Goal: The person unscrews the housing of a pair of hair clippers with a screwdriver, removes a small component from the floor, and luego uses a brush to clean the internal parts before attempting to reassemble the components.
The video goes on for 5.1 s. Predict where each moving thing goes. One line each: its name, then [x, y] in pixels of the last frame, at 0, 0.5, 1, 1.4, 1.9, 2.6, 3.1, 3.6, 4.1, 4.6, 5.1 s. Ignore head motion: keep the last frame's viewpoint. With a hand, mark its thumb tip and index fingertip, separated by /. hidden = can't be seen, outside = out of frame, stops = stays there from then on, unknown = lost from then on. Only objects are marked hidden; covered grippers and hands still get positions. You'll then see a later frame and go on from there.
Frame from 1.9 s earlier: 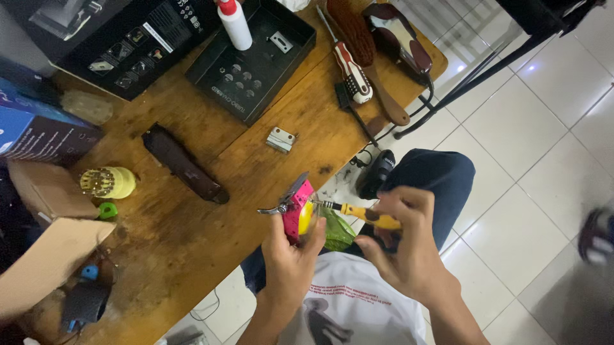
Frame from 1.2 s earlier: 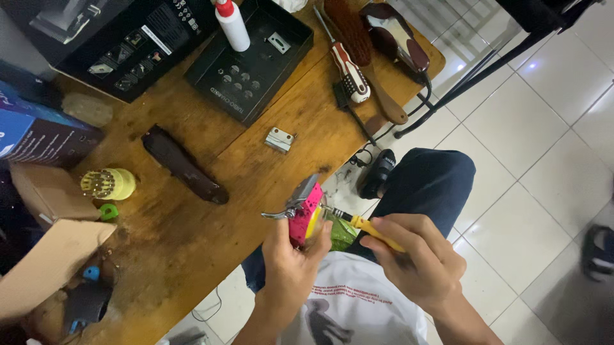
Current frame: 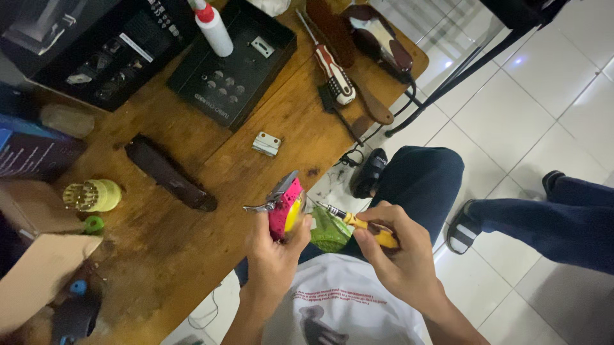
pink and yellow hair clipper: [286, 210] [293, 212] [294, 212] [288, 211] [283, 216] [282, 217] [282, 219] [234, 209] [237, 206] stops
yellow screwdriver: [363, 225] [352, 226] [350, 220] [347, 215] [341, 223] [330, 223] [330, 221] [339, 144] [283, 177] [280, 174] [294, 139]
silver clipper blade: [267, 144] [267, 144] [267, 144] [267, 144] [267, 144] [267, 144] [267, 144] [267, 144] [262, 144] [247, 153] [245, 151]
left hand: [309, 218]/[288, 197] [317, 224]/[297, 200] [318, 223]/[297, 206] [313, 221]/[291, 200] [308, 224]/[284, 199] [303, 222]/[280, 200] [303, 225]/[280, 202] [239, 205]/[240, 194] [237, 206]/[243, 195] [242, 208]/[245, 193] [216, 214]/[242, 189]
right hand: [355, 230]/[361, 217] [347, 231]/[353, 217] [348, 218]/[356, 211] [352, 230]/[362, 201] [343, 231]/[349, 220] [328, 231]/[337, 219] [333, 205]/[338, 229] [315, 133]/[335, 148] [282, 182]/[265, 157] [280, 181]/[261, 156] [289, 145]/[283, 130]

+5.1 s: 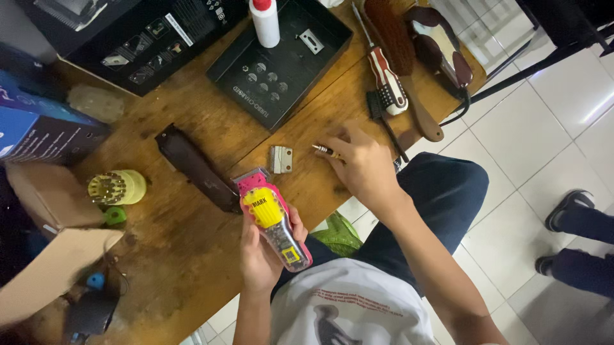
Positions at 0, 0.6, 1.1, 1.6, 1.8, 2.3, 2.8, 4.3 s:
pink and yellow hair clipper: [272, 218] [273, 219] [295, 217] [273, 220] [277, 220] [264, 223] [253, 234] [284, 241]
yellow screwdriver: [336, 154] [358, 166] [403, 200] [429, 182] [397, 167] [392, 159] [321, 198] [381, 273]
silver clipper blade: [280, 159] [280, 159] [280, 159] [280, 159] [280, 159] [280, 159] [301, 173] [317, 181]
small black cleaning brush: [386, 126] [386, 126] [386, 126] [386, 128] [382, 128] [368, 123] [366, 133] [366, 133]
left hand: [249, 228]/[275, 201] [253, 231]/[273, 200] [310, 241]/[298, 197] [288, 242]/[273, 199] [293, 241]/[277, 198] [267, 248]/[263, 201] [253, 256]/[251, 207] [312, 265]/[291, 222]
right hand: [328, 159]/[325, 143] [337, 164]/[340, 153] [375, 199]/[372, 201] [409, 169]/[409, 169] [395, 164]/[392, 150] [393, 162]/[386, 144] [331, 205]/[312, 188] [343, 272]/[349, 267]

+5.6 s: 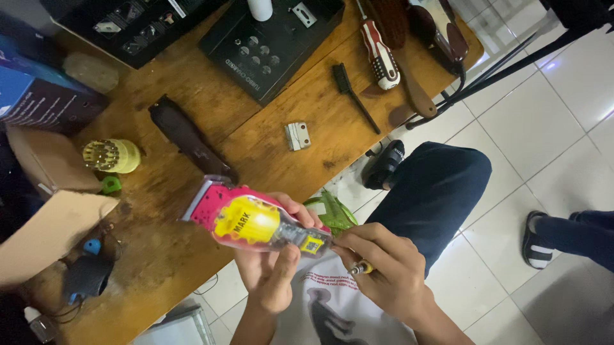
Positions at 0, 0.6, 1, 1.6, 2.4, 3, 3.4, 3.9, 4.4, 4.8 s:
pink and yellow hair clipper: [256, 220] [269, 213] [270, 215] [261, 207] [249, 205] [248, 205] [260, 207] [290, 211] [293, 209] [280, 204]
yellow screwdriver: [362, 268] [381, 252] [379, 235] [367, 230] [377, 218] [417, 214] [389, 231] [364, 239] [351, 228] [347, 229]
left hand: [297, 249]/[276, 198] [302, 244]/[287, 195] [303, 247]/[286, 197] [286, 234]/[268, 188] [264, 230]/[244, 185] [261, 228]/[247, 183] [284, 231]/[257, 177] [336, 236]/[310, 198] [330, 224]/[306, 184] [318, 207]/[305, 201]
right hand: [335, 251]/[341, 237] [347, 245]/[353, 242] [343, 248]/[352, 251] [334, 242]/[349, 245] [377, 226]/[368, 204] [418, 220]/[421, 197] [385, 236]/[391, 214] [365, 244]/[368, 224] [360, 239]/[352, 224] [355, 239]/[347, 225]

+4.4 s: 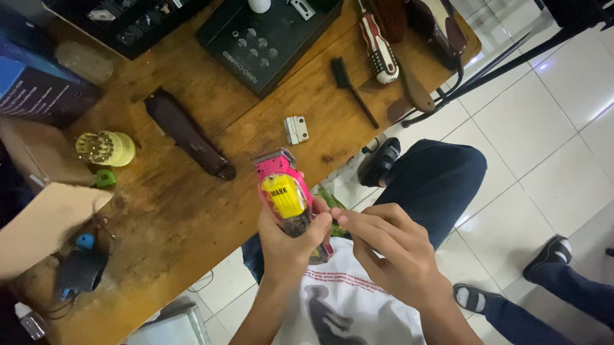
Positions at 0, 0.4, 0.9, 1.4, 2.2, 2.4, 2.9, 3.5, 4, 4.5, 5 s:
pink and yellow hair clipper: [288, 202] [274, 196] [273, 199] [280, 202] [263, 198] [262, 201] [262, 206] [262, 210] [264, 203] [257, 200] [197, 227]
yellow screwdriver: [345, 220] [341, 221] [367, 204] [366, 218] [377, 243] [376, 242] [371, 239] [371, 238] [367, 234] [376, 226] [483, 207]
left hand: [325, 216]/[301, 177] [312, 200]/[300, 193] [311, 196]/[303, 194] [314, 203]/[309, 201] [297, 205]/[252, 173] [297, 207]/[254, 178] [300, 213]/[254, 184] [303, 217]/[257, 189] [294, 210]/[247, 179] [280, 205]/[256, 183] [225, 238]/[198, 210]
right hand: [355, 232]/[346, 216] [350, 232]/[341, 217] [356, 209]/[351, 189] [325, 212]/[327, 198] [335, 248]/[334, 247] [335, 246]/[334, 245] [333, 247]/[338, 247] [335, 246]/[338, 250] [333, 246]/[348, 250] [357, 230]/[357, 240] [473, 200]/[465, 212]

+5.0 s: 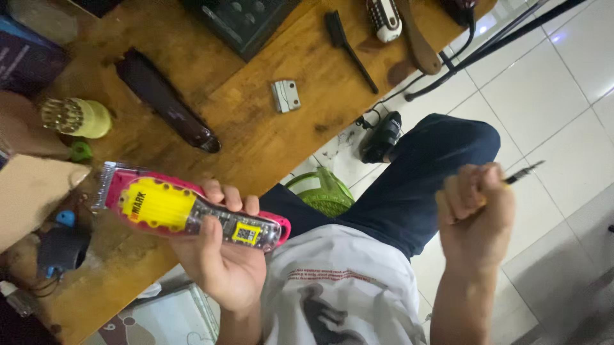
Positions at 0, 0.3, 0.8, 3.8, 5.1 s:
pink and yellow hair clipper: [184, 209] [229, 218] [322, 253] hidden [360, 183]
yellow screwdriver: [501, 184] [528, 230] [571, 282] hidden hidden
left hand: [215, 221]/[185, 190] [258, 240]/[234, 200] [346, 285]/[336, 239] unknown
right hand: [489, 176]/[479, 189] [524, 215]/[507, 239] [593, 265]/[562, 271] [358, 123]/[355, 118] [395, 160]/[394, 158]

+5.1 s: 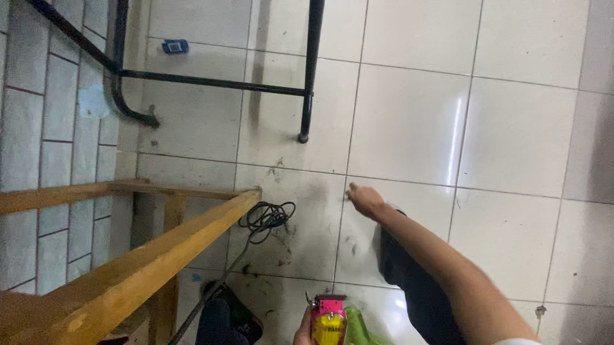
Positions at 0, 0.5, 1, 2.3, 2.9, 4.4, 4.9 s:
pink and yellow hair clipper: [329, 324] hidden hidden outside outside outside outside
right hand: [351, 199]/[348, 196] [342, 177]/[340, 172] [355, 175]/[355, 170] outside outside outside outside

